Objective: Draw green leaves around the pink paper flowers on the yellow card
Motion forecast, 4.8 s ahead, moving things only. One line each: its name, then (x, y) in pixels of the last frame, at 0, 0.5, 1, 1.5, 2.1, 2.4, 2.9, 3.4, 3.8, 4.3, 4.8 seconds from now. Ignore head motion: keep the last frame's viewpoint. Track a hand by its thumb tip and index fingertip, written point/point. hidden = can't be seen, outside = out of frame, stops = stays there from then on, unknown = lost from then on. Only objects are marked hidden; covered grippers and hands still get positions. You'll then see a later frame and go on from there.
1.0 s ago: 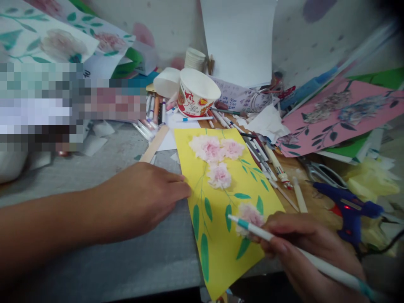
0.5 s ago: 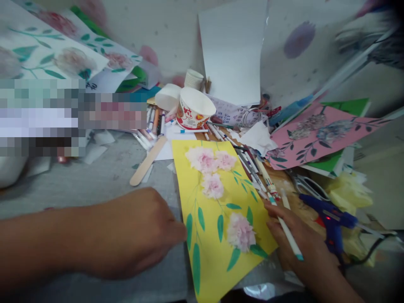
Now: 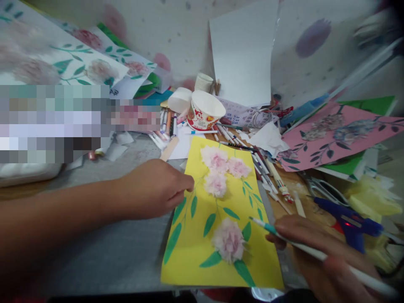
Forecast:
white marker with green ends: (312, 251) (230, 217) (226, 217) (235, 223) (233, 223) (231, 222) (234, 226) (230, 220) (230, 221) (235, 224) (229, 223)
left hand: (181, 190)/(184, 197) (179, 216)/(181, 201) stops
right hand: (307, 247)/(279, 236) (213, 219)/(221, 219) (209, 218)/(214, 221) (217, 222)/(228, 230) (217, 222)/(227, 231) (215, 223)/(225, 232) (216, 224)/(225, 232) (216, 219)/(222, 228) (214, 222)/(221, 228) (218, 223)/(229, 232) (213, 223)/(223, 231)

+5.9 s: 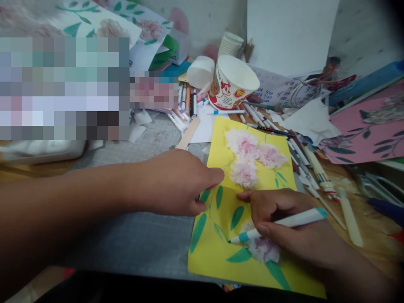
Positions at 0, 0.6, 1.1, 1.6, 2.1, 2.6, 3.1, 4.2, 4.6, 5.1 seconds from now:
white marker with green ends: (278, 227) (273, 228) (273, 227) (271, 224) (270, 222) (265, 218) (265, 218) (271, 226) (267, 218) (264, 216)
right hand: (254, 221)/(272, 236) (251, 223)/(268, 236) (250, 219)/(263, 231) (246, 219)/(258, 232) (247, 216)/(259, 227) (246, 215)/(257, 226) (246, 215)/(257, 224) (246, 219)/(261, 233) (247, 215)/(261, 228) (245, 214)/(256, 223)

